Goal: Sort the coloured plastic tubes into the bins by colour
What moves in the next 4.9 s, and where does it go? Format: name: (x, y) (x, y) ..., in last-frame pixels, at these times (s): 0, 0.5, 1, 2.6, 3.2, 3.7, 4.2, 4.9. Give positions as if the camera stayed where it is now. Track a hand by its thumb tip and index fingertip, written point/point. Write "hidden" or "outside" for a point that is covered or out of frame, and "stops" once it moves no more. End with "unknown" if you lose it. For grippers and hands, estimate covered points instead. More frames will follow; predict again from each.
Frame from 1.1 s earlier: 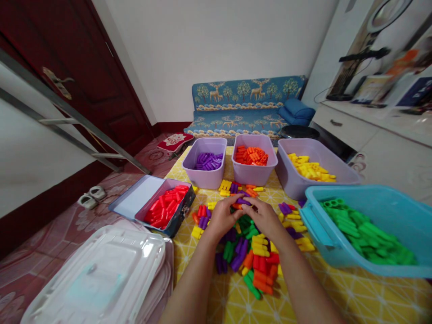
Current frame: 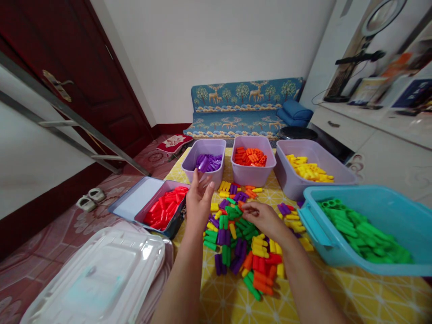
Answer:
purple tube piece: hidden hidden hidden hidden (244, 212) (242, 204) (247, 203) (211, 165)
left hand: (213, 183)/(200, 168) (235, 217)/(239, 196) (235, 211)/(237, 205) (208, 175)/(202, 162) (246, 217)/(246, 205) (239, 210)/(242, 199) (241, 206)/(241, 199) (221, 172)/(214, 160)
right hand: (244, 215)/(241, 210) (241, 217)/(237, 208) (265, 206)/(266, 194) (248, 200)/(250, 189) (249, 209)/(242, 208) (245, 205)/(241, 196) (246, 206)/(246, 199) (254, 202)/(254, 193)

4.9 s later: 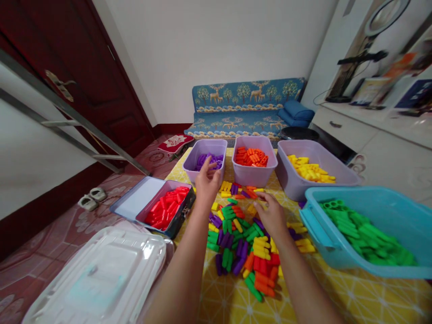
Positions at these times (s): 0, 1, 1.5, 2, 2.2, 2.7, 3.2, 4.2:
pile of mixed coloured tubes: (246, 241) (246, 241) (247, 242) (244, 242) (243, 244) (238, 244) (237, 223) (239, 222)
left hand: (222, 172)/(215, 160) (239, 205)/(242, 202) (238, 205)/(241, 203) (238, 205)/(240, 202) (238, 205)/(240, 200) (238, 205)/(240, 201) (230, 198)/(232, 196) (244, 209)/(243, 197)
right hand: (255, 202)/(255, 194) (243, 210)/(240, 201) (269, 230)/(272, 214) (258, 206)/(256, 201) (244, 195)/(244, 195) (238, 240)/(236, 220) (243, 239)/(233, 227) (246, 196)/(249, 188)

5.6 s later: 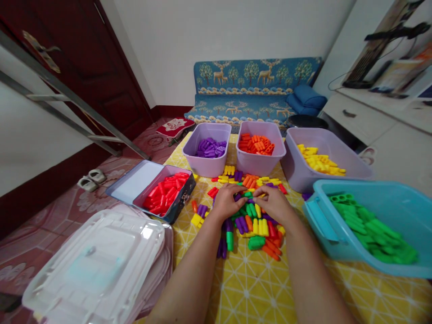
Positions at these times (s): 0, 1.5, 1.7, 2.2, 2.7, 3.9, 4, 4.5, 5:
left hand: (248, 199)/(248, 190) (239, 189)/(244, 186) (240, 191)/(245, 186) (240, 195)/(245, 182) (235, 190)/(235, 179) (245, 198)/(242, 183) (246, 199)/(244, 184) (242, 189)/(241, 184) (225, 178)/(226, 182)
right hand: (256, 197)/(254, 196) (271, 181)/(270, 174) (272, 176)/(274, 167) (247, 194)/(245, 180) (254, 198)/(250, 194) (254, 201)/(253, 190) (251, 201)/(248, 189) (242, 193)/(243, 186) (247, 189)/(246, 186)

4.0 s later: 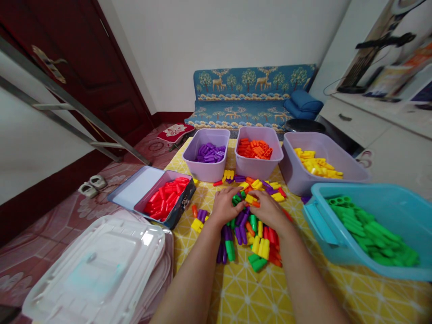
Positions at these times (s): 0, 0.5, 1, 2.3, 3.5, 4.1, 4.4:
orange tube piece: hidden (251, 195) (247, 192) (254, 185) hidden hidden hidden
left hand: (245, 203)/(244, 188) (241, 193)/(240, 189) (225, 183)/(226, 186) (230, 187)/(232, 188) (239, 195)/(242, 192) (240, 191)/(240, 182) (248, 184)/(242, 175)
right hand: (250, 205)/(248, 193) (242, 197)/(242, 190) (246, 193)/(245, 190) (261, 192)/(260, 183) (251, 199)/(250, 197) (259, 191)/(262, 181) (258, 195)/(266, 182)

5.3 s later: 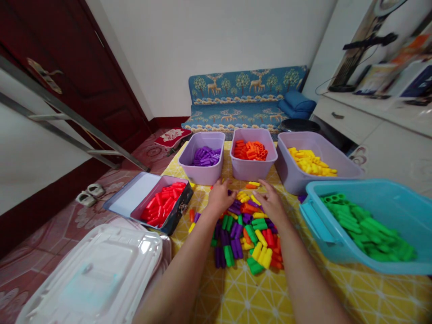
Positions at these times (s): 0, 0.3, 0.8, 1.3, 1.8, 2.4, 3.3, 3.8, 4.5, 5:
orange tube piece: hidden hidden hidden hidden hidden hidden (246, 209) (247, 203) (248, 197) (256, 192)
left hand: (237, 190)/(233, 183) (239, 189)/(236, 186) (241, 190)/(242, 186) (234, 195)/(235, 191) (236, 204)/(234, 194) (232, 199)/(231, 207) (231, 198)/(231, 196) (233, 201)/(234, 199) (240, 206)/(236, 193) (231, 199)/(234, 194)
right hand: (255, 192)/(257, 181) (253, 193)/(253, 184) (248, 195)/(248, 184) (250, 196)/(246, 198) (244, 207)/(239, 194) (242, 202)/(238, 196) (254, 209)/(248, 195) (245, 205)/(239, 196) (238, 196)/(236, 192) (247, 188)/(244, 189)

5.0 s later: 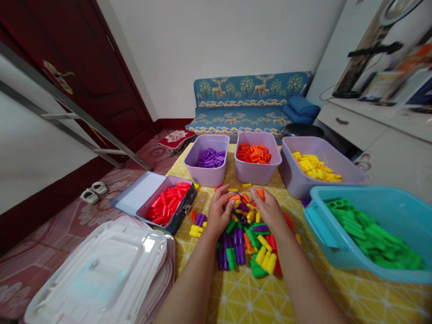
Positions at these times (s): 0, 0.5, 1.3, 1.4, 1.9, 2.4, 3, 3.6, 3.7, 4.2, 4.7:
orange tube piece: (234, 198) (237, 203) (246, 211) (253, 206) hidden hidden hidden hidden hidden hidden hidden
red tube piece: (219, 187) (219, 187) (219, 187) (219, 187) (219, 187) (224, 191) (189, 175) hidden hidden hidden hidden
left hand: (235, 201)/(238, 196) (233, 201)/(234, 212) (232, 199)/(236, 207) (231, 198)/(235, 203) (231, 197)/(227, 189) (231, 197)/(227, 192) (189, 186)/(192, 179) (229, 202)/(230, 193) (228, 206)/(231, 194) (228, 207)/(231, 198) (228, 209)/(234, 199)
right hand: (251, 191)/(248, 192) (239, 198)/(234, 193) (245, 215)/(244, 214) (250, 205)/(247, 203) (253, 192)/(251, 189) (241, 201)/(240, 198) (243, 201)/(240, 199) (248, 195)/(247, 206) (254, 192)/(251, 203) (260, 205)/(257, 201) (257, 205)/(256, 204)

